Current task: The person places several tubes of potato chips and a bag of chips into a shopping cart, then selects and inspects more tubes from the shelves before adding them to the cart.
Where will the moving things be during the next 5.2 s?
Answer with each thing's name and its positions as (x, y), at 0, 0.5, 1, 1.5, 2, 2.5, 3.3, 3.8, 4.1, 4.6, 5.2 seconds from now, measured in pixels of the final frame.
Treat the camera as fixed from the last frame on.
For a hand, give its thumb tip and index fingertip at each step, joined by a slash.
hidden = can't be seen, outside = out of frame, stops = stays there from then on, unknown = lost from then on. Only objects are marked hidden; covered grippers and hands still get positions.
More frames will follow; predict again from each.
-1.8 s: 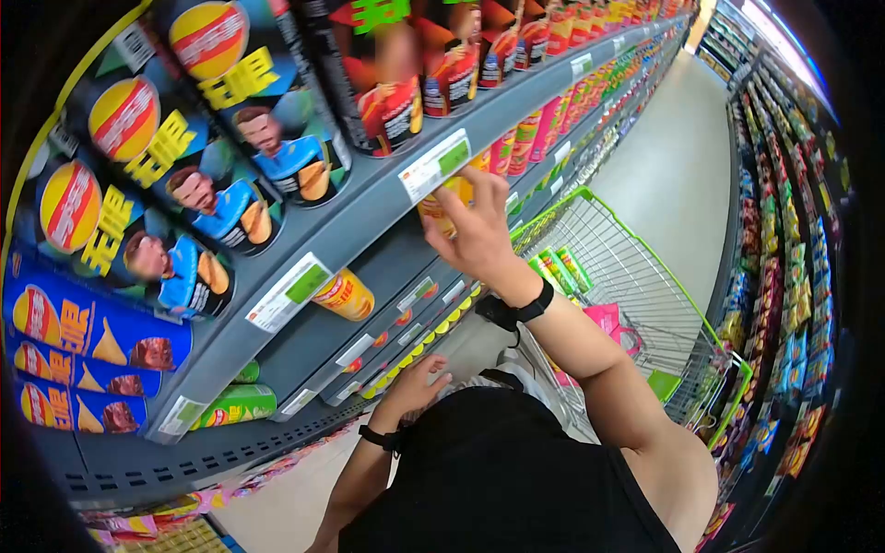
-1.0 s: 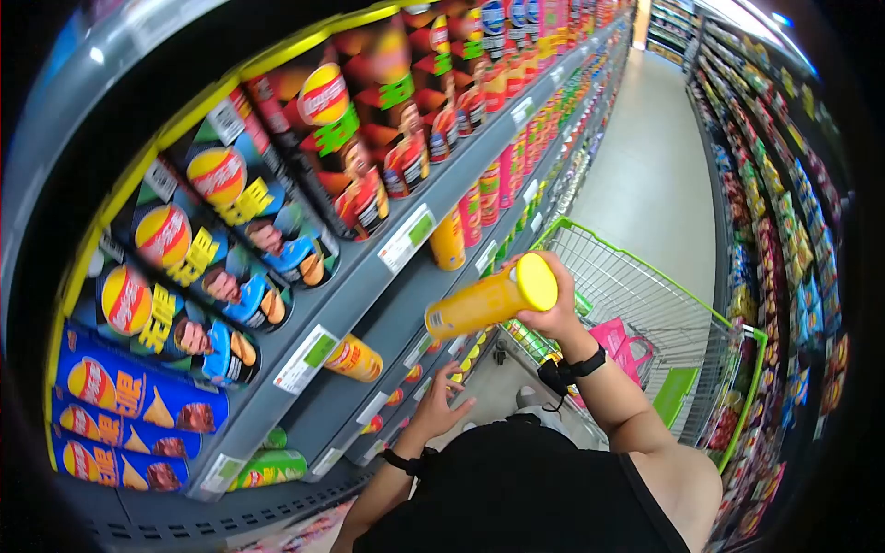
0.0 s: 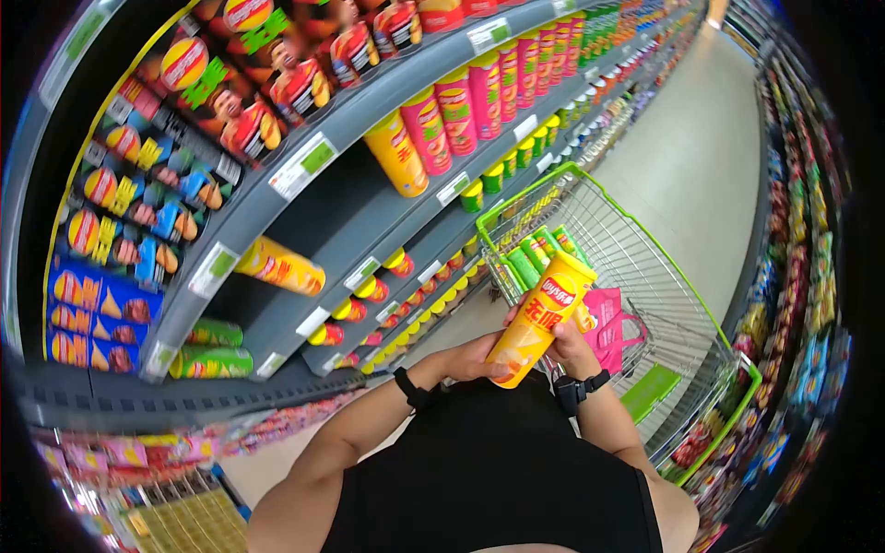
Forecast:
yellow Lay's chip tube: (541, 319) (529, 293) (522, 308) (532, 334) (527, 309) (531, 303) (607, 285) (598, 304) (589, 323) (577, 296) (580, 295)
left hand: (512, 372)/(530, 339) (531, 354)/(506, 320) (527, 367)/(511, 326) (522, 392)/(534, 355) (524, 368)/(512, 316) (524, 359)/(524, 339) (536, 378)/(536, 355) (549, 376)/(548, 355) (540, 372)/(540, 351) (538, 365)/(533, 350) (533, 373)/(528, 360)
right hand: (557, 327)/(521, 297) (522, 301)/(525, 282) (516, 318)/(512, 292) (549, 335)/(515, 309) (526, 321)/(526, 293) (533, 337)/(521, 307) (601, 300)/(605, 293) (587, 323)/(593, 317) (581, 339)/(589, 339) (580, 314)/(593, 303) (581, 314)/(591, 304)

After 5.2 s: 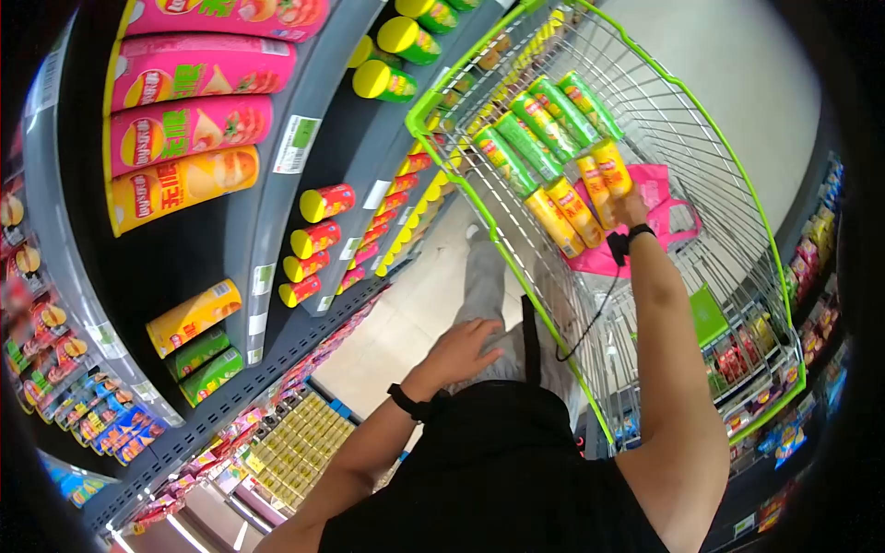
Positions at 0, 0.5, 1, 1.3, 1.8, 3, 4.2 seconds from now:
yellow Lay's chip tube: (185, 185) (185, 185) (185, 185) (185, 185) (185, 185) (174, 226) (183, 268)
left hand: (501, 351)/(499, 326) (498, 355)/(496, 332) (508, 355)/(507, 331) (505, 354)/(504, 329) (479, 345)/(481, 320) (233, 312)/(211, 305) (230, 346)/(195, 355)
right hand: (613, 197)/(627, 181) (615, 198)/(631, 192) (615, 205)/(624, 188) (615, 202)/(624, 176) (608, 195)/(619, 181) (154, 252)/(95, 246) (149, 312)/(103, 285)

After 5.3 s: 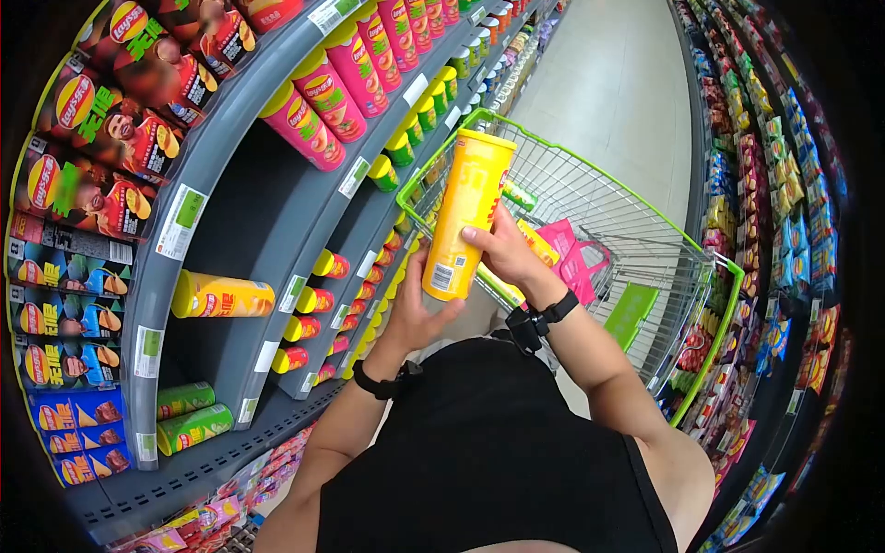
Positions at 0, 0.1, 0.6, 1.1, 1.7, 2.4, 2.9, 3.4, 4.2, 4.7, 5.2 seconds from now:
yellow Lay's chip tube: (466, 214) (466, 213) (466, 208) (485, 216) (568, 195) (566, 218) (556, 228) (546, 228) (555, 225) stops
left hand: (466, 301)/(436, 253) (456, 292)/(440, 251) (466, 291)/(428, 242) (478, 290)/(446, 247) (517, 271)/(506, 246) (555, 316)/(541, 298) (566, 340)/(553, 330) (569, 345)/(556, 333) (569, 343)/(556, 331) stops
right hand: (461, 229)/(459, 194) (462, 228)/(459, 192) (456, 231)/(454, 203) (463, 259)/(472, 217) (549, 229)/(555, 213) (564, 241)/(573, 228) (562, 251)/(561, 235) (554, 251)/(550, 234) (562, 246)/(566, 258) (552, 266)/(549, 275) (556, 275)/(545, 288)

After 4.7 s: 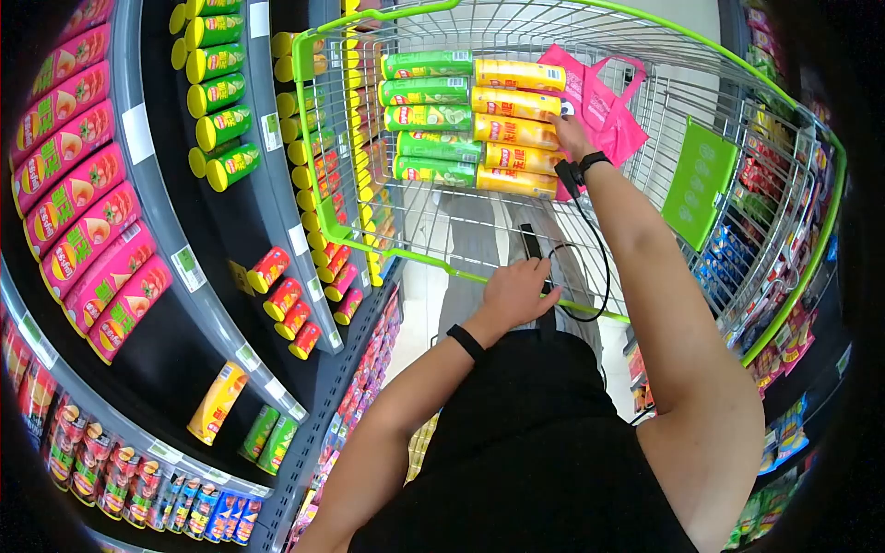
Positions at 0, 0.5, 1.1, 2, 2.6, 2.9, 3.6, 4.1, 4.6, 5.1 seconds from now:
green-rimmed wire shopping cart: (553, 145) (553, 145) (553, 145) (488, 196) (538, 71) (575, 40) (587, 13) stops
left hand: (557, 289)/(541, 274) (555, 292)/(538, 277) (534, 307)/(528, 290) (359, 317)/(351, 307) (278, 297)/(271, 293) (231, 307)/(223, 306) (284, 281)/(272, 274) (306, 301)/(301, 297) (301, 298)/(298, 293) (302, 293)/(297, 287)
right hand: (544, 112)/(548, 119) (548, 141)/(541, 151) (532, 178)/(535, 179) (398, 235)/(394, 204) (402, 163)/(401, 122) (421, 125)/(417, 86) (155, 334)/(103, 334) (121, 351)/(84, 368) (115, 340)/(85, 354) (126, 350)/(72, 350)

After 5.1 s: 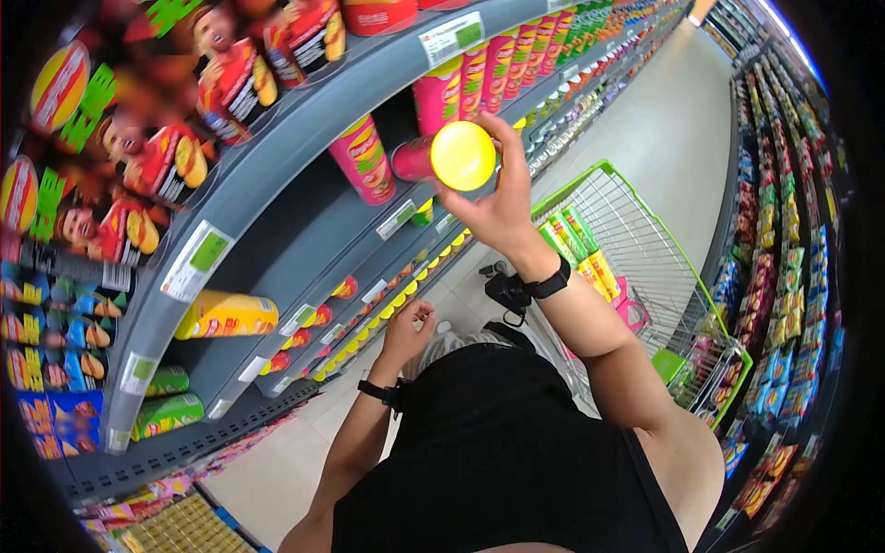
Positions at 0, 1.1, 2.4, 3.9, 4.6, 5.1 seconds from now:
pink Lay's chip tube: (440, 158) (619, 286) (598, 355) hidden hidden hidden
pink Lay's chip tube: (438, 97) (438, 97) (438, 97) (438, 97) (497, 148) (603, 238)
left hand: (433, 316)/(430, 310) (630, 318)/(624, 297) (633, 348)/(636, 333) (484, 148)/(421, 123) (484, 157)/(468, 122) (607, 278)/(607, 235)
right hand: (442, 184)/(485, 116) (644, 300)/(630, 284) (606, 359)/(607, 347) (583, 265)/(582, 262) (581, 273)/(583, 272) (610, 310)/(579, 267)

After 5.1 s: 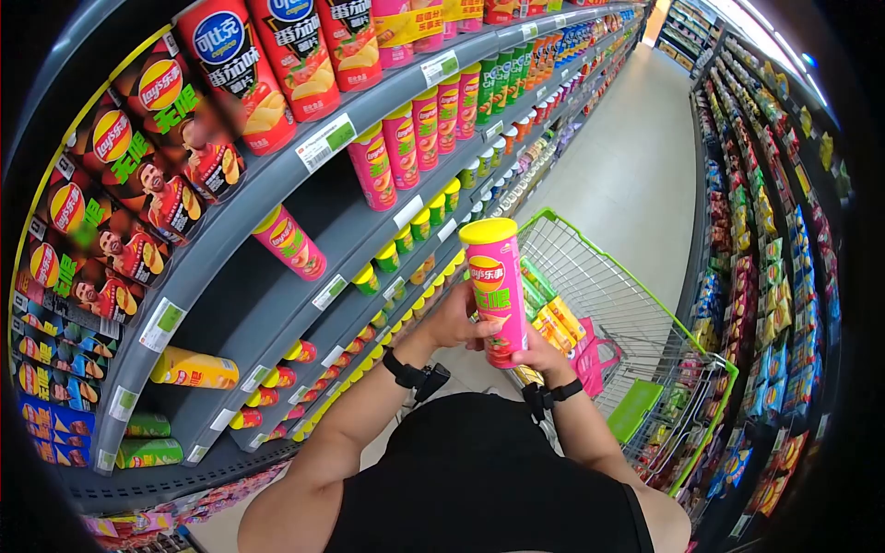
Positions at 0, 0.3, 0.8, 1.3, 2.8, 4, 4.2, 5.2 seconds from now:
pink Lay's chip tube: (496, 292) (498, 283) (511, 307) (509, 291) (537, 315) (575, 384) (573, 387) (571, 374)
left hand: (499, 329)/(506, 288) (511, 311)/(494, 261) (509, 325)/(525, 282) (518, 299)/(511, 273) (541, 341)/(538, 308) (557, 393)/(560, 379) (557, 393)/(559, 380) (505, 284)/(501, 267)
right hand: (512, 358)/(485, 321) (487, 344)/(501, 303) (522, 372)/(492, 337) (496, 349)/(505, 307) (539, 355)/(552, 310) (585, 392)/(585, 385) (577, 395)/(578, 388) (570, 358)/(574, 355)

